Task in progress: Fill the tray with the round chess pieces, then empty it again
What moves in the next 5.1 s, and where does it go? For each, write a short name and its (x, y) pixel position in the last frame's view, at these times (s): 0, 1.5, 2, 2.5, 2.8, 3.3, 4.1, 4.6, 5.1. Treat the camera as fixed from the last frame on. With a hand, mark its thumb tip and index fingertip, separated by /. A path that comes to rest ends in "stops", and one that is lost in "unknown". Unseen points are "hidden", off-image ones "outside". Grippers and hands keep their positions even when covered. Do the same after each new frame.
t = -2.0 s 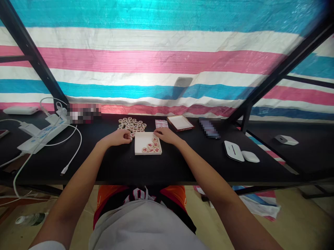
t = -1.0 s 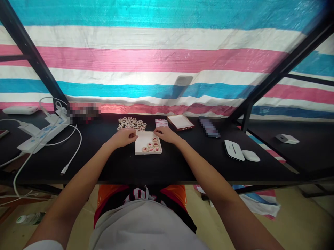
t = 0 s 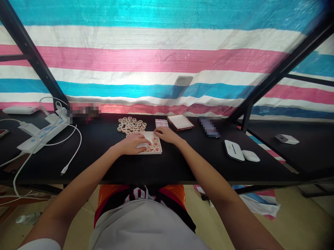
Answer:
round wooden chess piece: (150, 145) (127, 137) (129, 136) (132, 135) hidden hidden hidden hidden hidden
left hand: (146, 148)/(151, 145) (128, 143)/(122, 140) (133, 141)/(126, 140) (134, 139)/(127, 139) (134, 138)/(127, 139) (134, 139)/(129, 139) (134, 138)/(127, 142) (137, 142)/(132, 145) (144, 139)/(141, 142)

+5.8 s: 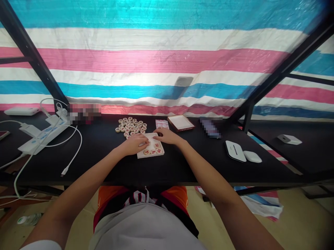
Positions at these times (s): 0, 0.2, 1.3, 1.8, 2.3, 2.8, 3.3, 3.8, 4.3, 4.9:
round wooden chess piece: (148, 142) (146, 142) (132, 140) (131, 138) hidden hidden hidden hidden hidden hidden
left hand: (149, 145)/(149, 146) (147, 146)/(147, 147) (137, 146)/(135, 143) (135, 142)/(135, 142) (136, 144)/(133, 147) (135, 144)/(137, 145) (136, 144)/(136, 144) (136, 143)/(130, 146) (145, 147)/(143, 148) (148, 151)/(148, 151)

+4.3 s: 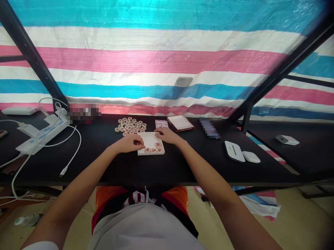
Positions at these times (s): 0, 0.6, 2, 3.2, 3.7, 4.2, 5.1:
round wooden chess piece: (147, 150) (146, 148) (131, 139) hidden hidden hidden hidden
left hand: (145, 147)/(143, 148) (147, 152)/(147, 151) (134, 145)/(130, 144) (134, 141)/(129, 144) (135, 139)/(130, 143) (135, 139)/(131, 142) (136, 143)/(133, 145)

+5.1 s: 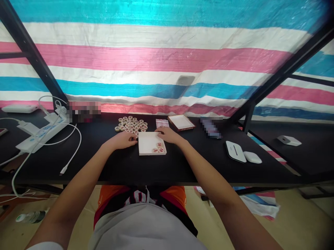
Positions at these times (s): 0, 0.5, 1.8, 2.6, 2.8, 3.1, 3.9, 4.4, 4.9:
round wooden chess piece: (155, 150) (155, 150) (145, 145) (121, 128) (117, 129) (118, 133) (122, 134) stops
left hand: (136, 142)/(133, 144) (136, 143)/(133, 144) (149, 147)/(149, 147) (125, 131)/(124, 130) (118, 134)/(118, 132) (120, 137)/(119, 135) (127, 137)/(126, 132) (126, 140)/(127, 132) (130, 129)/(127, 131)

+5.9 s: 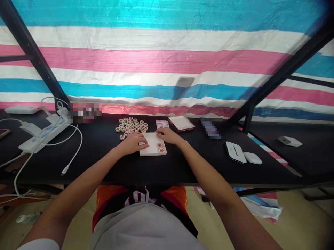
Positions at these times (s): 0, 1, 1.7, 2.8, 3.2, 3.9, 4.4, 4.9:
shallow white square tray: (152, 144) (153, 143) (152, 142) (151, 143) (151, 143) (151, 143) (151, 143) (152, 151)
round wooden chess piece: (160, 145) (158, 144) (153, 142) (117, 131) (115, 135) (119, 132) hidden hidden
left hand: (149, 146)/(147, 146) (157, 157)/(160, 146) (155, 151)/(157, 148) (121, 130)/(119, 131) (118, 134)/(113, 138) (122, 135)/(114, 138) (132, 147)/(131, 148) (136, 142)/(135, 144)

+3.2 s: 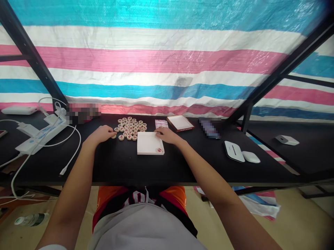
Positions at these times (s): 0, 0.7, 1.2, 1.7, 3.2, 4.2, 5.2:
shallow white square tray: (150, 143) (150, 143) (150, 143) (152, 151) (142, 149) (141, 149) (145, 147)
pile of round wooden chess pieces: (131, 128) (131, 128) (131, 128) (131, 128) (133, 127) (138, 126) (138, 125)
left hand: (117, 134)/(112, 138) (121, 135)/(113, 139) (131, 147)/(130, 149) (135, 142)/(135, 144) (123, 111)/(126, 116) (138, 108)/(138, 111) (133, 137)/(128, 119)
right hand: (158, 134)/(153, 134) (158, 134)/(153, 135) (158, 134)/(153, 135) (154, 139)/(152, 139) (148, 138)/(147, 139) (147, 137)/(148, 138) (149, 136)/(149, 136)

